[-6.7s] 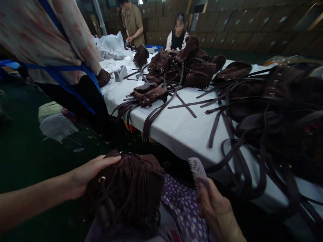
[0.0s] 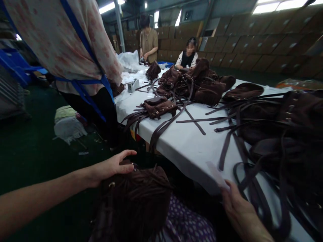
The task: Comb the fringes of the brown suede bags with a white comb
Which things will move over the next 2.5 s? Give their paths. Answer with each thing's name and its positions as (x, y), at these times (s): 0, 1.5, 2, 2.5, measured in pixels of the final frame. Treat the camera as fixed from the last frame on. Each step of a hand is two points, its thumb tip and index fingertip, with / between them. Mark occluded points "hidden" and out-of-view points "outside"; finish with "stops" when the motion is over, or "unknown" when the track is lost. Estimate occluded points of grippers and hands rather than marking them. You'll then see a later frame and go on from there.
white comb: (219, 178) (159, 175) (188, 162) (212, 190)
brown suede fringed bag: (134, 202) hidden (155, 210) (144, 189)
right hand: (224, 189)/(219, 182) (172, 177)/(158, 164) (219, 173)/(205, 162) (204, 205)/(199, 190)

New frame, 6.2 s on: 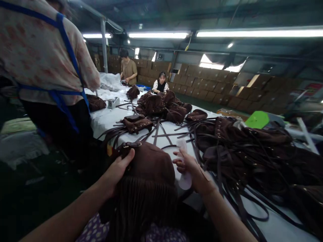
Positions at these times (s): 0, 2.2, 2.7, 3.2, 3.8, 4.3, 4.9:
white comb: hidden hidden hidden (205, 229) (162, 185) (164, 157) (160, 185)
brown suede fringed bag: (145, 185) hidden hidden (177, 158) (168, 156) (180, 155) (172, 153)

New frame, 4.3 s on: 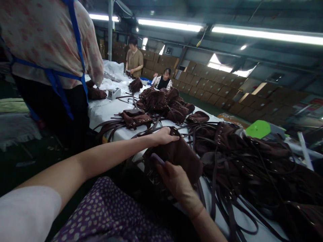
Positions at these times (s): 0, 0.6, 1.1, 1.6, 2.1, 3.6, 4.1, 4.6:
white comb: (159, 161) (151, 191) (172, 152) (123, 222) (157, 160) (157, 178) (187, 176) (158, 215)
brown suede fringed bag: (177, 160) (168, 156) (164, 152) (156, 137) (168, 147) hidden (191, 170) (174, 175)
left hand: (180, 138)/(173, 142) (169, 129)/(166, 134) (174, 131)/(169, 134) (159, 118)/(156, 122) (171, 123)/(169, 125) unknown
right hand: (162, 164)/(165, 172) (146, 208)/(151, 216) (172, 158)/(178, 165) (133, 218)/(143, 228) (156, 164)/(162, 172) (157, 189)/(167, 184) (186, 188)/(196, 190) (157, 231)/(170, 241)

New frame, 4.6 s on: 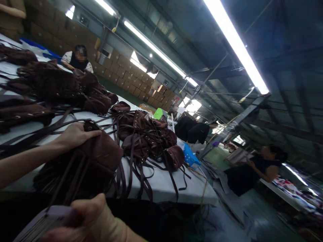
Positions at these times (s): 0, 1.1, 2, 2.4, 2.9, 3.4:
white comb: (50, 220) hidden (39, 208) (68, 136) (91, 134) outside
brown suede fringed bag: (83, 165) (46, 124) (66, 108) (80, 117) (65, 119) (71, 98)
left hand: (105, 131)/(98, 134) (52, 100)/(52, 101) (59, 77)/(56, 78) (78, 81)/(76, 80) (75, 80)/(75, 81) (55, 61)/(55, 61)
right hand: (44, 239)/(74, 230) (79, 174)/(88, 179) (54, 193)/(68, 197) (54, 154)/(71, 156) (82, 143)/(94, 147) outside/(43, 233)

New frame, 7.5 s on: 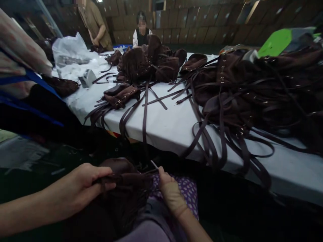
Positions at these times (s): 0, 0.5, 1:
white comb: (156, 167) (159, 151) (131, 148)
right hand: (161, 180)/(155, 172) (165, 160)/(161, 152) (141, 159)/(135, 151)

